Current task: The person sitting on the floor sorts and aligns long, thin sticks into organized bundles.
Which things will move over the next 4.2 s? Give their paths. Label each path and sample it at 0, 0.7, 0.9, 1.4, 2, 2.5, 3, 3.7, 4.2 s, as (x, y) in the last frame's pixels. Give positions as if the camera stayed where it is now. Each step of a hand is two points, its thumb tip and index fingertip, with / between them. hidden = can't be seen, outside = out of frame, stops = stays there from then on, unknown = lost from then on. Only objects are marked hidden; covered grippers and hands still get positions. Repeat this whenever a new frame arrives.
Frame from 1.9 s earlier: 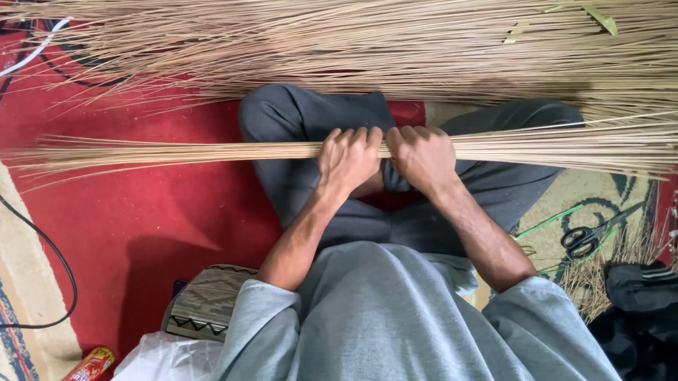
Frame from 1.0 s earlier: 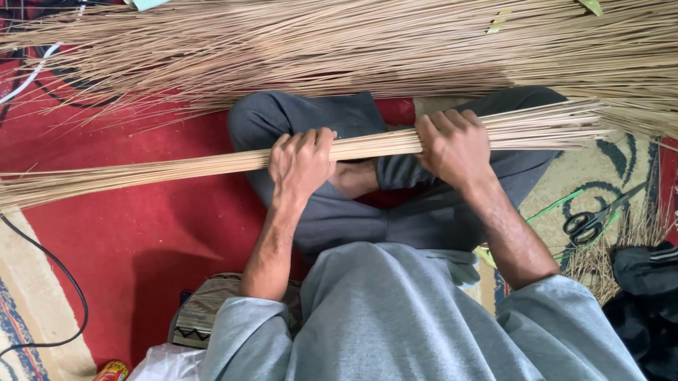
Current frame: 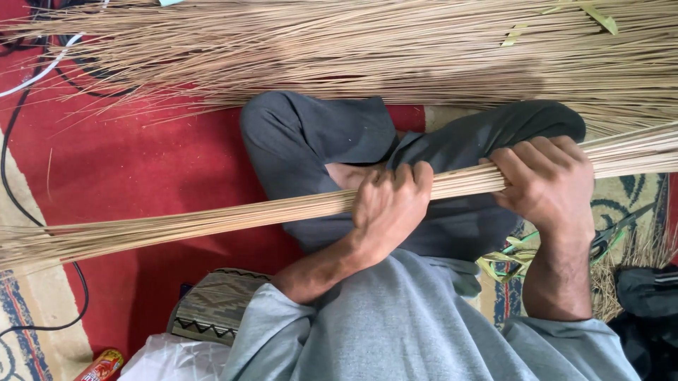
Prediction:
bundle of long thin sticks: (307, 207) (194, 191) (196, 190) (184, 193) (186, 190) (203, 185) (216, 185) (215, 185) (294, 177)
left hand: (416, 170)/(412, 182) (308, 159)/(310, 169) (315, 157)/(316, 170) (296, 159)/(296, 170) (316, 157)/(308, 173) (331, 165)/(330, 175) (341, 164)/(339, 179) (342, 165)/(342, 173) (397, 168)/(396, 177)
right hand: (504, 161)/(503, 158) (592, 141)/(532, 120) (557, 131)/(508, 125) (585, 133)/(533, 119) (603, 127)/(540, 98) (552, 138)/(502, 133) (558, 150)/(517, 134) (561, 137)/(540, 123) (438, 174)/(448, 176)

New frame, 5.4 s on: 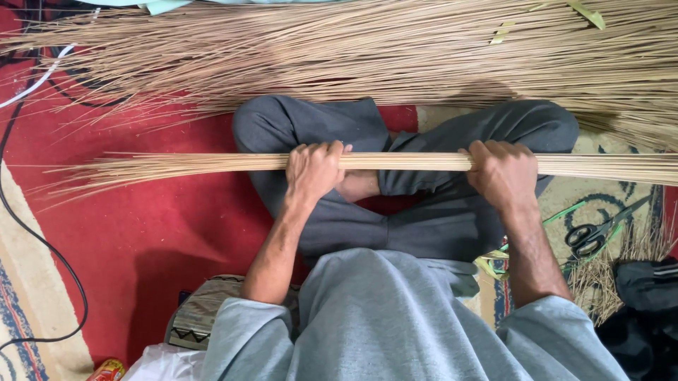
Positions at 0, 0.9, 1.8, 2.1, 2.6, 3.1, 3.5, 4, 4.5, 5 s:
bundle of long thin sticks: (381, 161) (384, 168) (378, 169) (359, 163) (345, 171) (323, 186) (355, 165) (355, 167) (354, 171) (360, 169)
left hand: (346, 153)/(335, 156) (364, 173)/(360, 166) (365, 164)/(369, 150) (352, 155)/(349, 153) (355, 161)/(351, 154) (363, 168)/(362, 165) (358, 166)/(360, 149) (380, 170)/(390, 144) (398, 197)/(401, 145) (367, 65)/(364, 58)
right hand: (472, 163)/(479, 160) (421, 167)/(423, 160) (430, 170)/(426, 147) (423, 155)/(425, 157) (409, 155)/(413, 157) (419, 163)/(429, 167) (412, 159)/(411, 145) (418, 170)/(407, 137) (407, 183)/(415, 122) (434, 44)/(423, 30)

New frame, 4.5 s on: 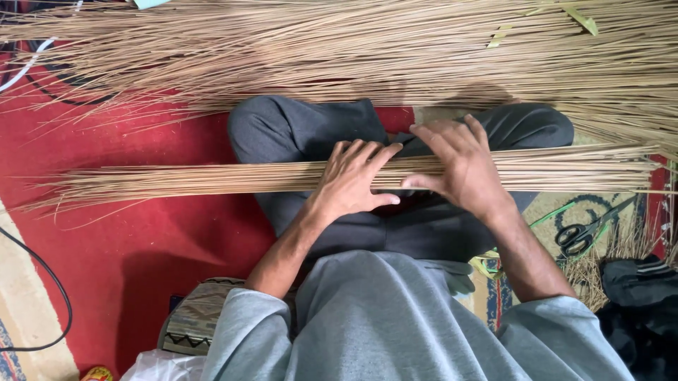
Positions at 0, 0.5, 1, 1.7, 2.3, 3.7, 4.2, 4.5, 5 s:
single long thin stick: hidden hidden hidden (392, 120) (381, 143) (391, 137) (363, 144) (351, 149) (345, 145)
left hand: (394, 200)/(397, 148) (362, 68)/(358, 61) (355, 67)/(356, 34) (317, 144)/(325, 134) (371, 160)/(368, 132) (349, 146)/(347, 129) (346, 140)/(353, 143) (380, 151)/(382, 137) (342, 148)/(342, 134)
right hand: (403, 187)/(411, 126) (428, 48)/(417, 34) (441, 37)/(437, 30) (471, 93)/(470, 79) (412, 132)/(406, 132) (454, 131)/(451, 129) (452, 133)/(448, 132) (423, 141)/(420, 141) (438, 141)/(432, 143)

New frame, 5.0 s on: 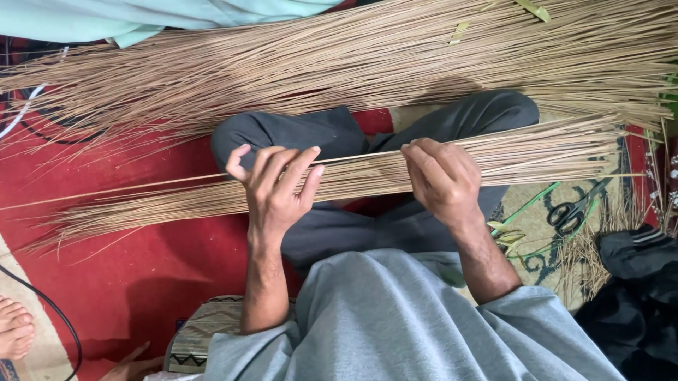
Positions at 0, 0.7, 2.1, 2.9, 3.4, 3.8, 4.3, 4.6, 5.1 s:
single long thin stick: (323, 161) (325, 163) (336, 168) (352, 172) hidden hidden hidden hidden hidden
left hand: (321, 164)/(319, 150) (302, 164)/(305, 159) (318, 177)/(319, 175) (327, 183)/(327, 177) (318, 159)/(319, 159) (318, 73)/(320, 72) (309, 74)/(311, 64) (306, 75)/(306, 68) (305, 74)/(305, 67)
right hand: (412, 147)/(406, 149) (436, 149)/(432, 147) (409, 165)/(408, 166) (394, 170)/(396, 177) (402, 124)/(403, 119) (384, 54)/(381, 51) (383, 50)/(379, 50) (403, 50)/(403, 48) (455, 36)/(458, 35)

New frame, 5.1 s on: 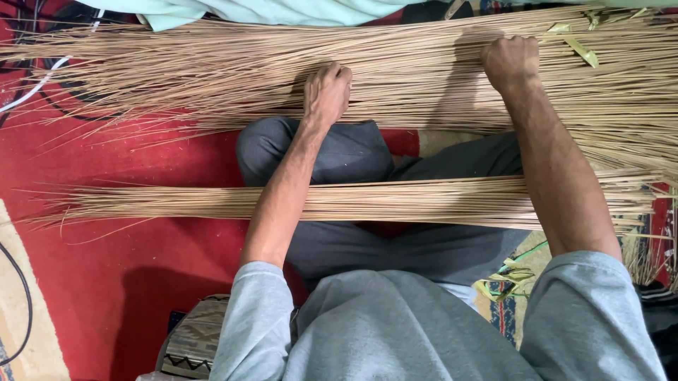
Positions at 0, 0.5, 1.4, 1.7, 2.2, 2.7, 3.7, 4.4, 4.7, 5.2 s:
single long thin stick: hidden hidden (399, 128) (406, 154) (382, 170) (384, 178) (376, 190) (367, 189) (367, 186) (375, 195)
left hand: (343, 82)/(345, 75) (362, 76)/(362, 71) (319, 142)/(330, 138) (383, 174)/(383, 150) (341, 178)/(344, 175) (350, 181)/(356, 180) (395, 193)/(396, 190) (381, 193)/(384, 192) (345, 194)/(343, 187) (358, 199)/(350, 194)
right hand: (501, 63)/(504, 62) (415, 74)/(416, 76) (470, 112)/(465, 105) (435, 147)/(426, 147) (454, 154)/(447, 156) (450, 170)/(446, 172) (425, 192)/(420, 192) (433, 193)/(428, 190) (458, 183)/(453, 181) (444, 196)/(442, 191)

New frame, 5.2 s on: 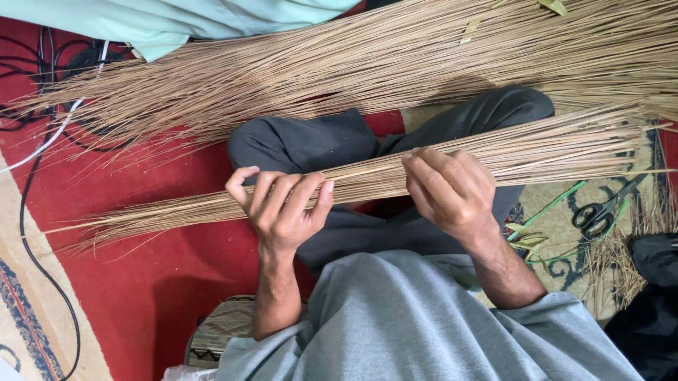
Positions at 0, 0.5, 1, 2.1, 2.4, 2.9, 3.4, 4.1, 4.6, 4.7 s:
single long thin stick: (344, 174) (354, 181) (343, 180) (346, 177) (353, 172) (353, 176) (355, 176) (364, 167) hidden hidden
left hand: (328, 179)/(322, 177) (365, 176)/(365, 177) (351, 175)/(343, 179) (342, 177)/(339, 179) (347, 180)/(343, 175) (351, 177)/(347, 178) (347, 179)/(345, 179) (353, 205)/(351, 155) (353, 193)/(350, 174) (353, 193)/(349, 179)
right hand: (410, 165)/(408, 162) (385, 180)/(382, 176) (413, 165)/(411, 165) (411, 165)/(412, 168) (405, 167)/(407, 170) (401, 172)/(403, 175) (401, 166)/(399, 173) (403, 168)/(403, 166) (405, 193)/(387, 155) (407, 186)/(401, 165)

